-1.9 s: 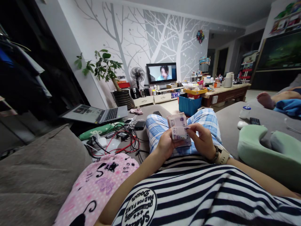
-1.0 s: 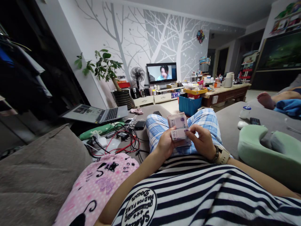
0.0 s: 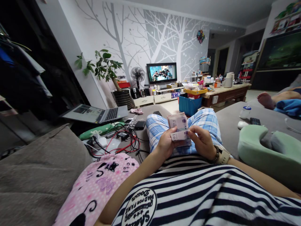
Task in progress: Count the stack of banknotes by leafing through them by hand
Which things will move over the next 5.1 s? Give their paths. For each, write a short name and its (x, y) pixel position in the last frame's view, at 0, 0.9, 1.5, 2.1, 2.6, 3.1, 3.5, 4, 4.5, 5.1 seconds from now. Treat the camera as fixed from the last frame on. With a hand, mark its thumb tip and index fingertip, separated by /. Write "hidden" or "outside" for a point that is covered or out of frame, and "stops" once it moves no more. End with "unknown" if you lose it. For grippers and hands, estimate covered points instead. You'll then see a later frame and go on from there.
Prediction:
left hand: (176, 128)/(181, 128) (176, 128)/(182, 127) (178, 128)/(184, 125) (181, 131)/(182, 125) (177, 126)/(184, 123) stops
right hand: (189, 133)/(189, 137) (189, 134)/(189, 139) (190, 134)/(189, 140) (188, 126)/(192, 129) (189, 128)/(192, 133) (189, 131)/(189, 137) stops

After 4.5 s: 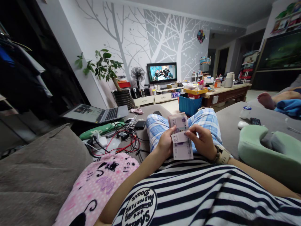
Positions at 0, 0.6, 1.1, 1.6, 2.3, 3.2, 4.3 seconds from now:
right hand: (187, 133)/(189, 137) (188, 133)/(187, 137) (189, 134)/(189, 139) (190, 127)/(194, 134) (190, 125)/(193, 134) (188, 129)/(189, 134) (189, 132)/(190, 139)

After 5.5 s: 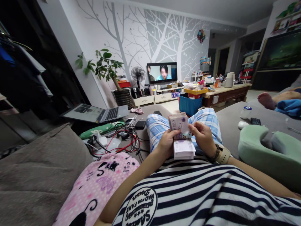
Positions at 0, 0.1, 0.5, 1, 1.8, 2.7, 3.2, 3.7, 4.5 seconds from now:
left hand: (181, 130)/(183, 125) (179, 128)/(184, 124) (178, 126)/(184, 122) (178, 125)/(185, 123) (177, 125)/(184, 123) (181, 129)/(183, 125) (177, 126)/(183, 122) stops
right hand: (189, 125)/(193, 133) (190, 125)/(193, 133) (190, 128)/(191, 135) (190, 130)/(189, 137) (189, 133)/(190, 141) (189, 126)/(193, 134) (190, 127)/(193, 135) (188, 130)/(190, 135) (187, 133)/(186, 135)

